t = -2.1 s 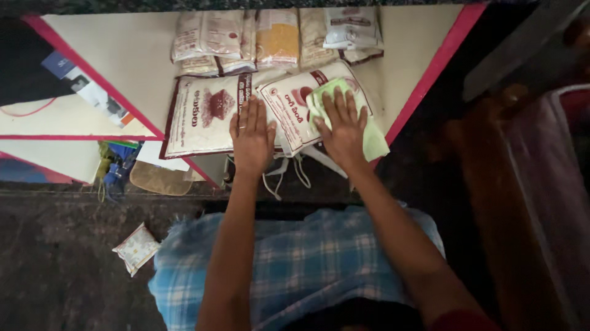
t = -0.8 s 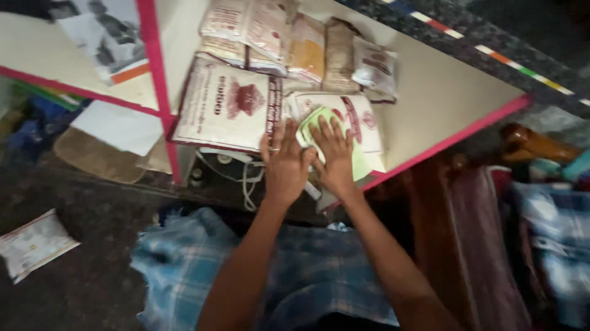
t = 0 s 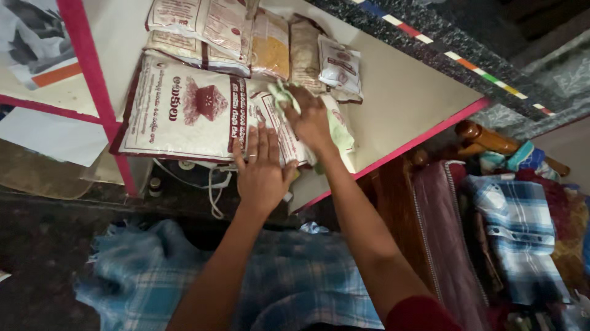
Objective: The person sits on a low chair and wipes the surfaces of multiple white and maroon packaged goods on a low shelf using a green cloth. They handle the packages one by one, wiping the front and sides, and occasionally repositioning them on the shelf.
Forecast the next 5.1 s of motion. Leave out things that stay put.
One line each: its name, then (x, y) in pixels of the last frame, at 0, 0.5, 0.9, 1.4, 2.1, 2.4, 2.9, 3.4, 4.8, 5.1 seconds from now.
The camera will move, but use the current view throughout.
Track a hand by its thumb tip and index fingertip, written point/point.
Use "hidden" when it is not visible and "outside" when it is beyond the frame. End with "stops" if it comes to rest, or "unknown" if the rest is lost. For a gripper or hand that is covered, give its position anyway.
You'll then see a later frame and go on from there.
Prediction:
green cloth: (323, 124) (341, 130) (299, 140) (309, 118) (349, 153) (360, 147) (366, 141) (329, 142) (301, 130) (301, 119)
left hand: (295, 161)/(270, 131) (294, 161)/(278, 132) (289, 162)/(275, 139) (283, 157)/(273, 134) (280, 149)/(282, 143) (279, 150)/(281, 145) (270, 150)/(272, 130) (281, 159)/(282, 134) (264, 166)/(260, 139) (262, 166)/(260, 134)
right hand: (287, 105)/(290, 90) (319, 109)/(323, 95) (285, 144)/(287, 121) (283, 116)/(285, 96) (364, 149)/(354, 146) (378, 146)/(367, 141) (378, 140)/(375, 134) (297, 133)/(305, 112) (257, 117)/(268, 95) (255, 97)/(270, 80)

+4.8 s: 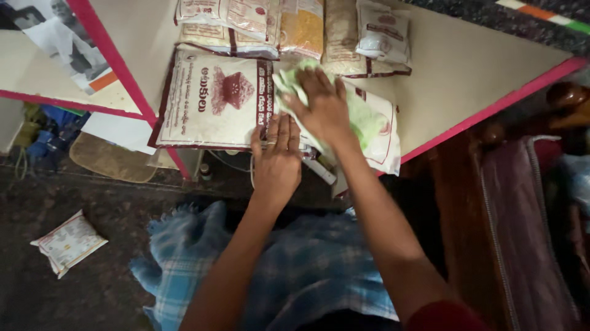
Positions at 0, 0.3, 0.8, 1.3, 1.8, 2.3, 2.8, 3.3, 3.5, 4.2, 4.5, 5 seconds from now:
green cloth: (336, 110) (337, 97) (382, 129) (346, 137) (346, 101) (383, 143) (374, 159) (323, 214) (318, 215) (328, 202) (403, 138) (352, 116)
medium white and maroon flour packet: (348, 120) (348, 120) (348, 120) (348, 120) (348, 120) (348, 120) (348, 120) (356, 113) (366, 111) (339, 113) (331, 106) (331, 106)
left hand: (296, 151)/(290, 123) (293, 150)/(290, 117) (297, 153)/(290, 120) (294, 155)/(289, 120) (298, 158)/(290, 119) (303, 160)/(289, 118) (319, 158)/(307, 113) (342, 129)/(360, 109) (356, 108)/(369, 97) (325, 75)/(322, 61) (287, 75)/(282, 64) (273, 82)/(267, 65)
right hand: (287, 98)/(300, 72) (286, 76)/(303, 55) (354, 93)/(371, 80) (314, 131)/(323, 104) (302, 83)/(309, 59) (356, 127)/(374, 106) (357, 167)/(359, 141) (317, 189)/(309, 181) (309, 191)/(305, 178) (328, 177)/(322, 166) (417, 140)/(416, 129) (308, 104)/(313, 81)

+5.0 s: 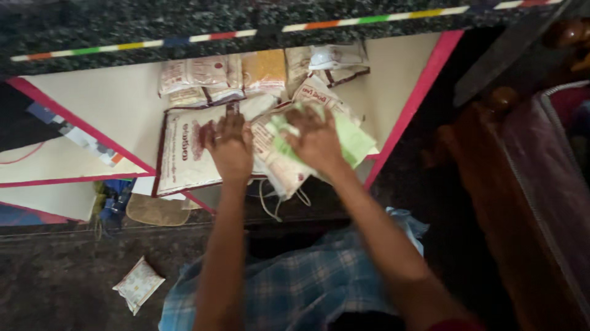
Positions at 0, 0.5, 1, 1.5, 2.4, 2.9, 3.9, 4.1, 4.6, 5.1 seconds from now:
green cloth: (327, 136) (336, 114) (337, 114) (322, 149) (294, 149) (330, 120) (295, 178) (295, 178) (316, 228) (337, 194)
left hand: (247, 128)/(241, 116) (248, 128)/(242, 118) (246, 129)/(240, 118) (247, 129)/(240, 118) (246, 129)/(234, 116) (243, 131)/(238, 118) (243, 129)/(239, 116) (245, 132)/(239, 123) (323, 160)/(332, 128) (299, 173)/(319, 151)
right hand: (281, 138)/(283, 116) (284, 104)/(290, 89) (280, 108)/(286, 93) (280, 145)/(284, 123) (257, 130)/(260, 111) (317, 98)/(325, 83) (297, 183)/(307, 148) (297, 203)/(296, 161) (299, 235)/(291, 222) (344, 208)/(325, 185)

